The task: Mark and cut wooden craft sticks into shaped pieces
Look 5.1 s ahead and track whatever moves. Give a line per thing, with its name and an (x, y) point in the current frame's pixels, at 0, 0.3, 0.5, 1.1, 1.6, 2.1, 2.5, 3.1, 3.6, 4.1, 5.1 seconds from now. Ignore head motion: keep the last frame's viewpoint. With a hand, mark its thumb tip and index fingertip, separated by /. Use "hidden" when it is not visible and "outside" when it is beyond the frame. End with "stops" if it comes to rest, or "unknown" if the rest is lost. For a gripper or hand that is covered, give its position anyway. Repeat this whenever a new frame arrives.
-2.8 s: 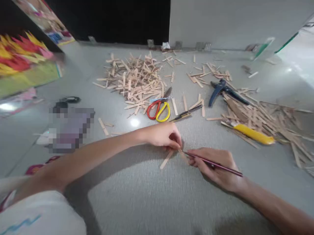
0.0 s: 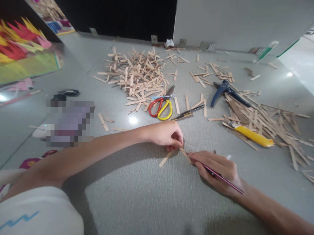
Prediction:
maroon craft knife: (217, 175) (216, 175) (214, 176) (212, 174) (223, 179) (221, 175) (228, 156) (235, 161) (232, 161) (224, 161) (219, 166)
short wooden craft stick: (185, 154) (185, 154) (184, 154) (183, 153) (186, 155) (184, 148) (182, 150) (182, 133) (188, 134) (191, 141) (191, 140)
left hand: (183, 148)/(181, 152) (183, 148)/(181, 153) (183, 147)/(181, 152) (183, 148)/(181, 151) (183, 148)/(181, 152) (188, 150)/(180, 142) (184, 154)/(182, 145) (187, 141)/(190, 134) (189, 146)/(186, 144) (196, 152)/(192, 147) (193, 152)/(189, 147)
right hand: (198, 161)/(186, 157) (197, 163)/(186, 159) (195, 163)/(184, 159) (193, 163)/(182, 158) (201, 162)/(191, 161) (201, 164)/(189, 158) (214, 146)/(200, 149) (218, 149)/(204, 148) (211, 149)/(202, 147) (206, 149)/(195, 146) (201, 154)/(191, 148)

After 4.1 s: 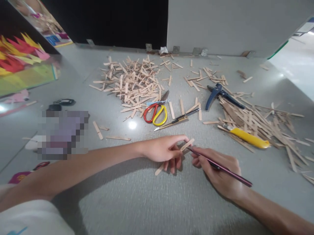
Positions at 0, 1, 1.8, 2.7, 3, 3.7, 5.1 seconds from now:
maroon craft knife: (219, 166) (214, 171) (215, 169) (215, 176) (217, 172) stops
left hand: (191, 157)/(188, 152) (188, 157)/(185, 152) (189, 156)/(184, 150) (188, 156)/(186, 152) (190, 158)/(193, 147) (191, 157)/(191, 147) (190, 155)/(190, 150)
right hand: (201, 154)/(190, 151) (197, 159)/(186, 153) (197, 158)/(188, 152) (197, 160)/(186, 153) (198, 159)/(189, 154) (196, 159)/(186, 153) (195, 159)/(186, 152)

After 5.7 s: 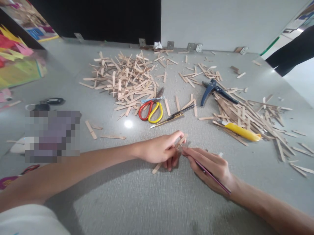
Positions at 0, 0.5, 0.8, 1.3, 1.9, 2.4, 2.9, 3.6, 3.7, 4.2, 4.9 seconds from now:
maroon craft knife: (207, 172) (209, 164) (209, 168) (211, 172) (210, 167) (208, 170) (207, 176) (209, 177) (213, 176) (210, 168) (208, 176)
left hand: (180, 154)/(183, 148) (183, 155)/(182, 149) (181, 154)/(184, 148) (186, 153)/(185, 147) (185, 153)/(183, 148) (185, 154)/(183, 149) (182, 157)/(185, 149) (183, 156)/(185, 149) (184, 155)/(185, 147) (188, 157)/(183, 148) (190, 156)/(187, 146)
right hand: (191, 157)/(179, 149) (192, 153)/(182, 150) (192, 155)/(181, 151) (194, 157)/(182, 152) (193, 156)/(181, 149) (192, 156)/(180, 150) (192, 156)/(181, 150) (194, 159)/(183, 156) (195, 158)/(185, 157) (192, 157)/(183, 151) (191, 157)/(177, 152)

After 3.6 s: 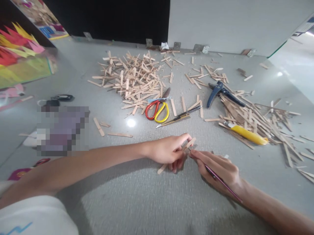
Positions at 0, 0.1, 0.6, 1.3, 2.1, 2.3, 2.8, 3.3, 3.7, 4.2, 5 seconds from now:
maroon craft knife: (216, 178) (220, 177) (217, 169) (216, 177) (220, 149) (209, 144) (204, 147) (202, 146) (193, 142) (191, 142) (187, 140)
short wooden craft stick: (189, 144) (187, 142) (188, 142) (188, 143) (185, 134) (185, 134) (186, 135) (186, 134) (188, 134) (187, 134) (185, 133)
left hand: (189, 157)/(191, 150) (190, 155)/(191, 148) (194, 157)/(189, 148) (196, 156)/(193, 147) (187, 144)/(190, 134) (189, 145)/(190, 136) (189, 146)/(190, 140) (191, 146)/(190, 140) (195, 144)/(191, 139) (194, 146)/(191, 136) (191, 145)/(190, 138)
right hand: (201, 160)/(190, 156) (202, 159)/(192, 157) (198, 158)/(190, 151) (198, 157)/(185, 152) (220, 134)/(200, 140) (204, 144)/(196, 129) (201, 149)/(192, 139) (203, 149)/(195, 140) (208, 152)/(198, 154) (203, 153)/(196, 151) (197, 151)/(192, 146)

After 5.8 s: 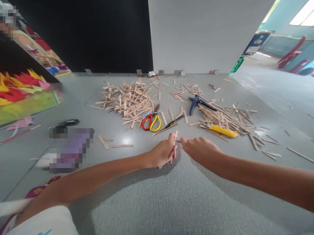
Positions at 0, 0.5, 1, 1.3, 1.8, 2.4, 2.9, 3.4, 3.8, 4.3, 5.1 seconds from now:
maroon craft knife: (180, 142) (180, 142) (181, 142) (181, 142) (191, 144) (202, 145) (201, 156) (200, 158) (198, 154) (194, 151) (198, 153)
short wooden craft stick: (176, 136) (175, 136) (174, 136) (177, 136) (172, 136) (184, 135) (186, 140) (186, 143) (184, 140) (183, 139) (188, 142)
left hand: (182, 145)/(179, 141) (179, 145)/(178, 142) (180, 146)/(178, 143) (180, 145)/(180, 140) (177, 143)/(176, 132) (187, 144)/(188, 141) (186, 150)/(189, 147) (184, 152)/(187, 146) (184, 145)/(188, 147) (185, 142)/(191, 144) (184, 145)/(183, 151)
right hand: (185, 149)/(183, 148) (186, 149)/(188, 154) unknown

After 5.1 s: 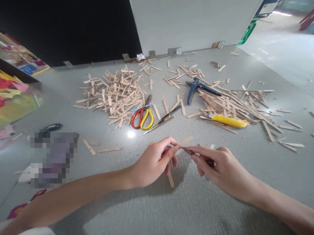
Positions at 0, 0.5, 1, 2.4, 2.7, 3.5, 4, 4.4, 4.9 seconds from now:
maroon craft knife: (198, 155) (204, 150) (197, 156) (185, 152) (184, 153) (187, 155) (184, 153) (199, 153) (204, 157)
short wooden craft stick: (184, 142) (186, 148) (185, 145) (178, 151) (178, 151) (178, 150) (178, 151) (182, 149) (185, 153)
left hand: (179, 146)/(179, 153) (178, 145)/(177, 160) (174, 148)/(174, 152) (173, 148)/(171, 156) (173, 148)/(170, 156) (174, 149)/(172, 156) (174, 148)/(171, 156) (177, 147)/(179, 156) (180, 152)/(183, 159)
right hand: (192, 154)/(183, 156) (198, 148)/(194, 154) (193, 154)/(182, 152) (195, 154)/(184, 149) (194, 155)/(183, 150) (202, 165)/(184, 151) (201, 163)/(183, 150) (195, 153)/(187, 146) (200, 153)/(191, 149)

